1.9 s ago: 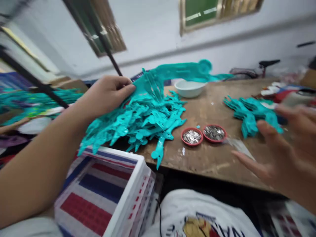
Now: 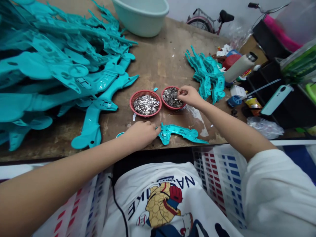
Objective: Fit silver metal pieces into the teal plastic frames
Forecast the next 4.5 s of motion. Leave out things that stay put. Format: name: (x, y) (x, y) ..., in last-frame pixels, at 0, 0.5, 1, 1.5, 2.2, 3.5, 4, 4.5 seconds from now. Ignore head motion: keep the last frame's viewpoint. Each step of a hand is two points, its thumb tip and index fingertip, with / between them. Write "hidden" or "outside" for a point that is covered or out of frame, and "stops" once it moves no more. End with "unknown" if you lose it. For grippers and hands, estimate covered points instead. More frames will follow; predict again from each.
right hand: (179, 98)/(178, 97) (176, 99)/(173, 100) (175, 101)/(174, 102) (162, 89)/(159, 88) (178, 101)/(174, 99) (160, 89)/(156, 90) (178, 99)/(176, 100) (176, 98)/(174, 100)

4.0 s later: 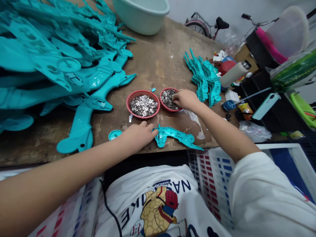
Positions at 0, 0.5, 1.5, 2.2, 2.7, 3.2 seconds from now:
right hand: (176, 101)/(174, 102) (175, 100)/(172, 101) (175, 102)/(172, 101) (175, 101)/(172, 101) (174, 94)/(174, 93) (174, 91)/(177, 91)

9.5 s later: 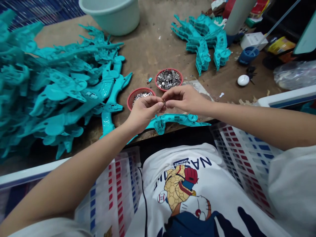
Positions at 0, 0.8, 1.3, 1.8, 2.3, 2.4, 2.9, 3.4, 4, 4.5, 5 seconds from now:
teal plastic frame: (159, 122) (169, 121) (169, 122) (168, 120) (168, 120) (168, 119) (169, 119) (168, 121) (168, 116) (168, 117) (171, 115)
metal tweezers: (177, 92) (177, 92) (177, 92) (177, 93) (179, 101) (178, 107) (180, 113) (179, 106) (178, 97) (177, 98) hidden
left hand: (171, 103)/(162, 103) (170, 129)/(175, 122) (170, 128)/(176, 122) (169, 128)/(177, 119) (167, 128)/(173, 119) (167, 128)/(173, 116) (168, 129)/(173, 111) (165, 128)/(176, 117) (165, 123)/(173, 112) (165, 122)/(169, 109) (166, 122)/(171, 112)
right hand: (162, 106)/(159, 102) (176, 114)/(175, 118) (177, 117)/(176, 120) (185, 95)/(181, 95) (181, 106)/(184, 104) (181, 111)/(184, 110) (181, 120)/(183, 118) unknown

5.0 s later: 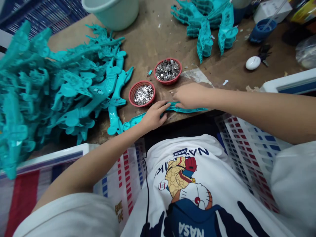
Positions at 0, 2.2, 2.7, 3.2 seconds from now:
teal plastic frame: (169, 107) (182, 11) (165, 38) (110, 40)
left hand: (166, 114)/(171, 105) (137, 97)/(141, 93) (154, 116)/(158, 104) (151, 108)/(154, 101)

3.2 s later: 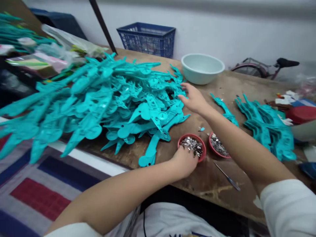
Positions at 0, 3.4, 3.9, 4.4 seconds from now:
left hand: (193, 164)/(196, 155) (178, 143)/(192, 133) (195, 165)/(203, 161) (197, 195)/(205, 175)

